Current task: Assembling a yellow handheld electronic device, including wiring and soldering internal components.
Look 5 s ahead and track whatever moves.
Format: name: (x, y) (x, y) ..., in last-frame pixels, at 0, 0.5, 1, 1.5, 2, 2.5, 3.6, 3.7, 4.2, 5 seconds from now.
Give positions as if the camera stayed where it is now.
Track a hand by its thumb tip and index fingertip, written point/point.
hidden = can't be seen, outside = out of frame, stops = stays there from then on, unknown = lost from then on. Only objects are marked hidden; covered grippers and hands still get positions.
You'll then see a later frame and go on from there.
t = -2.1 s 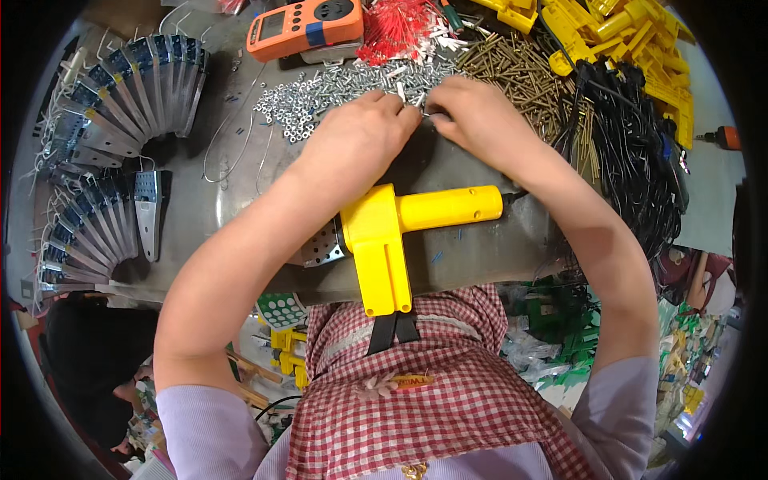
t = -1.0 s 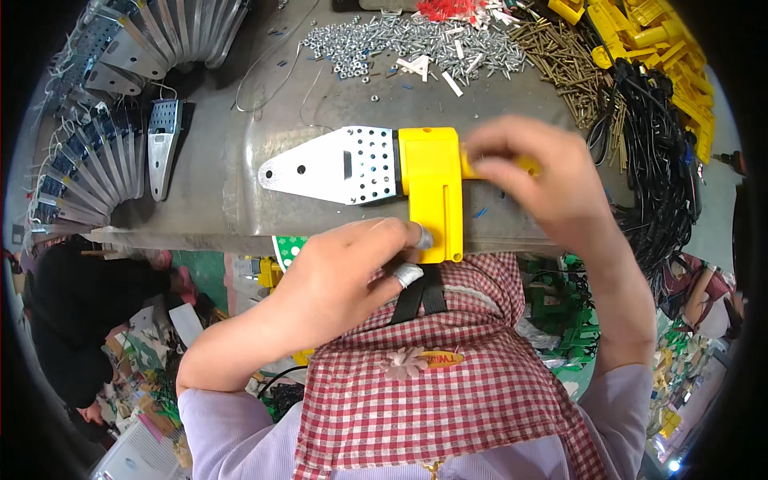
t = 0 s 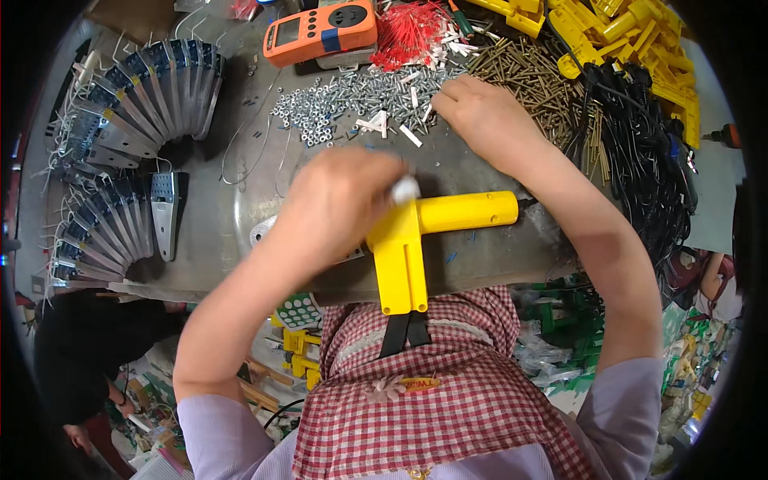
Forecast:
yellow welding tool with metal plate and cord: (396, 224) (396, 224) (414, 232) (414, 222) (411, 229) (411, 229) (406, 244) (403, 249) (416, 222) (434, 220)
long brass screws: hidden hidden hidden hidden (549, 129) (586, 195) (419, 238) hidden hidden hidden
left hand: (400, 196)/(399, 161) (442, 174)/(461, 150) (471, 203)/(488, 181) (457, 227)/(485, 171) (471, 190)/(490, 131) (436, 155)/(444, 131) (411, 199)/(435, 180) (419, 209)/(439, 194) (449, 252)/(453, 167) (484, 239)/(494, 199)
right hand: (459, 117)/(449, 106) (511, 239)/(506, 221) (491, 231)/(494, 215) (544, 148)/(544, 138) (540, 143)/(538, 134) (553, 208)/(558, 200) (443, 261)/(446, 248) (419, 282)/(420, 263) (455, 226)/(466, 192) (725, 165)/(712, 135)

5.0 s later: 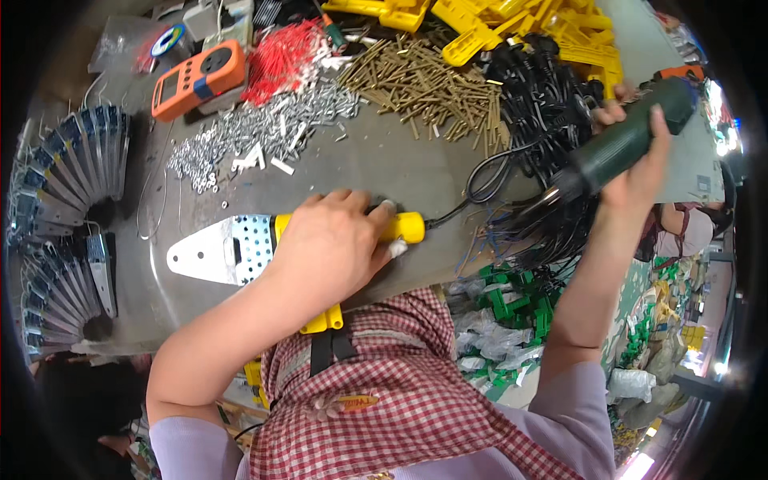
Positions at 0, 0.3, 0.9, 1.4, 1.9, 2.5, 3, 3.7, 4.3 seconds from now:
yellow welding tool with metal plate and cord: (314, 242) (314, 241) (314, 241) (313, 240) (318, 240) (332, 208) (316, 229) (304, 245) (303, 248)
dark green electric screwdriver: (622, 144) (552, 163) (500, 181) (483, 194) (502, 216) (537, 299) (405, 355) (349, 396) (350, 404)
left hand: (380, 249)/(384, 207) (386, 252)/(389, 213) (389, 258)/(383, 226) (391, 245)/(383, 228) (385, 252)/(382, 228) (397, 200)/(394, 172) (346, 257)/(344, 173) (322, 271)/(323, 198) (308, 270)/(327, 216)
right hand: (653, 111)/(634, 85) (586, 155)/(573, 58) (478, 221)/(490, 75) (452, 275)/(416, 112) (477, 274)/(458, 110) (536, 378)/(583, 105) (389, 410)/(357, 267) (355, 428)/(313, 268) (377, 432)/(332, 207)

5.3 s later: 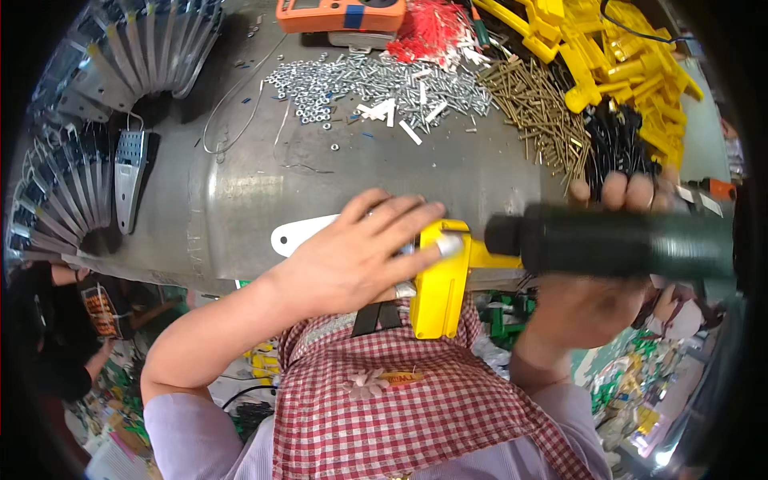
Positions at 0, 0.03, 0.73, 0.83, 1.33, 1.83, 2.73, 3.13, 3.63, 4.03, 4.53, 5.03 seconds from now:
yellow welding tool with metal plate and cord: (442, 258) (444, 258) (451, 248) (444, 246) (444, 246) (438, 246) (439, 237) (431, 240) (432, 239) (426, 237) stops
dark green electric screwdriver: (612, 242) (609, 226) (566, 231) (560, 233) (556, 232) (561, 235) (576, 242) (575, 262) (565, 263) (559, 258) stops
left hand: (407, 286)/(450, 252) (403, 289)/(448, 250) (403, 277)/(410, 207) (379, 218)/(366, 158) (352, 228)/(356, 219) (367, 236)/(367, 231) (384, 248)/(389, 193) (380, 269)/(387, 195) (387, 269)/(402, 196) (346, 120)/(352, 93) (349, 151)/(359, 140) (368, 261)/(368, 256)
right hand: (650, 275)/(652, 162) (668, 264)/(658, 165) (609, 221)/(594, 196) (606, 221)/(591, 197) (606, 221)/(588, 192) (610, 229)/(597, 199) (626, 233)/(613, 202) (621, 257)/(609, 221) (617, 264)/(609, 226) (610, 256)/(599, 218) stops

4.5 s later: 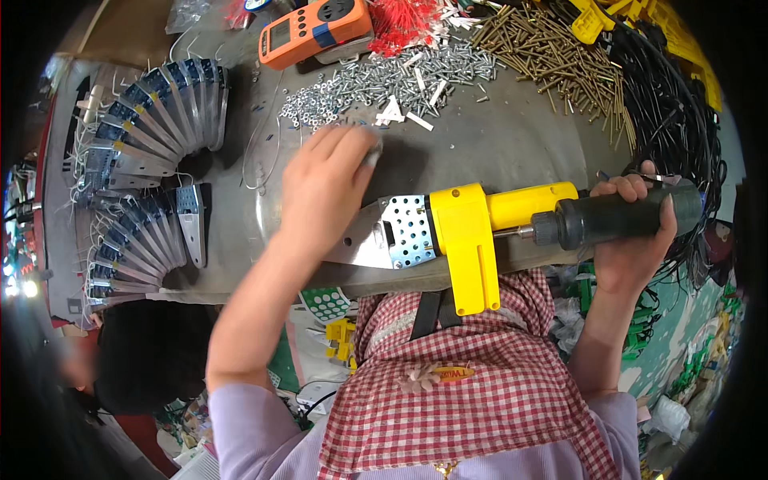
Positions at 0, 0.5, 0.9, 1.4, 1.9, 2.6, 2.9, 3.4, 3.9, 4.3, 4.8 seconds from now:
yellow welding tool with metal plate and cord: (461, 222) (458, 222) (457, 223) (463, 221) (444, 225) (244, 204) (225, 207) (225, 207) (225, 207) (229, 202) (202, 216)
dark green electric screwdriver: (614, 218) (613, 217) (613, 220) (621, 224) (702, 121) stops
left hand: (366, 158)/(369, 147) (409, 256)/(403, 253) (410, 256)/(407, 244) (420, 260)/(423, 248) (390, 257)/(373, 238) (238, 249)/(232, 239) (290, 319)/(279, 307) (343, 307)/(338, 290) (321, 310)/(312, 300) (272, 262)/(252, 254) (219, 205)/(174, 154)
right hand: (668, 202)/(647, 161) (668, 204)/(648, 167) (668, 207)/(649, 169) (679, 218)/(661, 175) (688, 117)/(676, 85) outside outside (347, 282)/(336, 276) (317, 266)/(308, 260) (226, 85)/(222, 78) outside

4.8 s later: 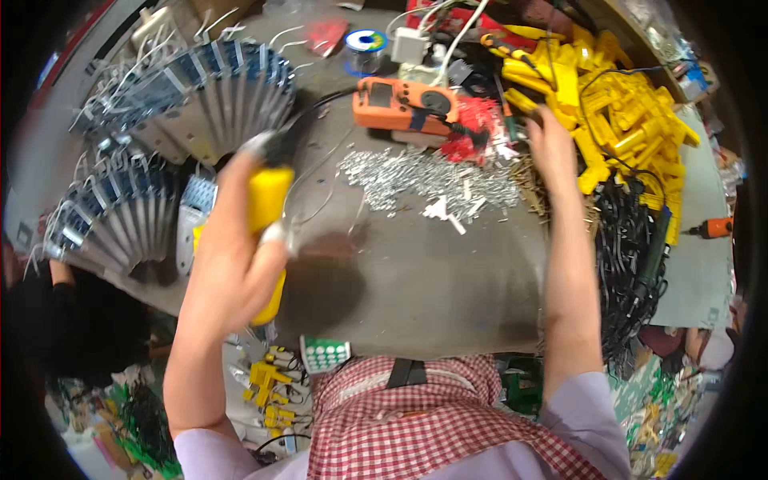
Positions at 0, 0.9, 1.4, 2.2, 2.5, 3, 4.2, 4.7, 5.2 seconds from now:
yellow welding tool with metal plate and cord: (254, 228) (245, 393) hidden hidden hidden hidden hidden hidden hidden
perforated metal heating plate: (194, 216) (194, 216) (210, 207) (371, 287) (403, 294) (406, 297) (449, 308) stops
black plastic spacer: hidden hidden (479, 295) (495, 300) (461, 305) (469, 305) (479, 305) stops
yellow plastic handle housing: hidden hidden hidden hidden hidden (597, 149) (431, 241) (441, 251) (455, 243)
long brass screw: hidden hidden hidden hidden hidden hidden (470, 243) (481, 261) (458, 239)
left hand: (270, 225)/(250, 146) (291, 401)/(283, 392) (220, 242)/(192, 219) (430, 298)/(443, 274) (431, 316)/(442, 249) (453, 330)/(469, 285) (440, 276)/(426, 221) (447, 292)/(438, 228) (470, 295)/(460, 225)
right hand: (530, 121)/(533, 112) (553, 121)/(553, 113) (491, 308)/(484, 280) (481, 321)/(495, 277) (455, 319)/(485, 245) (601, 178)/(602, 155) (493, 248)/(492, 233) (504, 268)/(500, 256) (503, 284)/(499, 274)

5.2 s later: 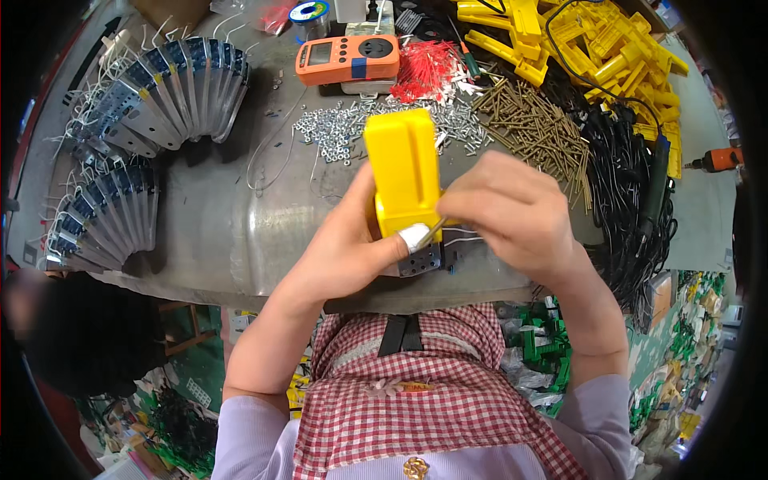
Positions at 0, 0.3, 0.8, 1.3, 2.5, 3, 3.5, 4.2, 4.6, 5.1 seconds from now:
dark green electric screwdriver: (656, 182) (656, 182) (656, 182) (656, 182) (658, 178) (600, 208) (577, 219) (567, 219) stops
perforated metal heating plate: (408, 258) (408, 258) (408, 258) (408, 258) (371, 250) (377, 256) (377, 259) (382, 258) (382, 263) (366, 260)
black plastic spacer: (446, 250) (446, 250) (446, 250) (446, 250) (413, 246) (419, 258) (424, 262) (420, 255) stops
yellow plastic handle housing: (404, 180) (400, 170) (402, 169) (405, 149) (451, 227) (452, 241) (456, 241) (447, 237) stops
long brass screw: (409, 175) (391, 163) (399, 163) hidden hidden hidden hidden hidden hidden hidden
long brass screw: (432, 230) (448, 193) (439, 195) hidden hidden hidden hidden hidden hidden hidden
left hand: (427, 233)/(411, 162) (385, 192)/(392, 158) (404, 201)/(395, 162) (426, 187)/(380, 135) (423, 268)/(420, 213) (421, 277)/(427, 223) (424, 288)/(429, 220) (377, 229)/(375, 222) (390, 250)/(385, 241) (395, 254)/(406, 236)
right hand: (464, 217)/(452, 205) (486, 210)/(484, 187) (476, 205)/(464, 190) (492, 202)/(490, 163) (645, 200)/(664, 188) (623, 196)/(603, 178) (616, 215)/(598, 191) (609, 216)/(590, 188) (611, 219)/(594, 196) (617, 219)/(601, 191)

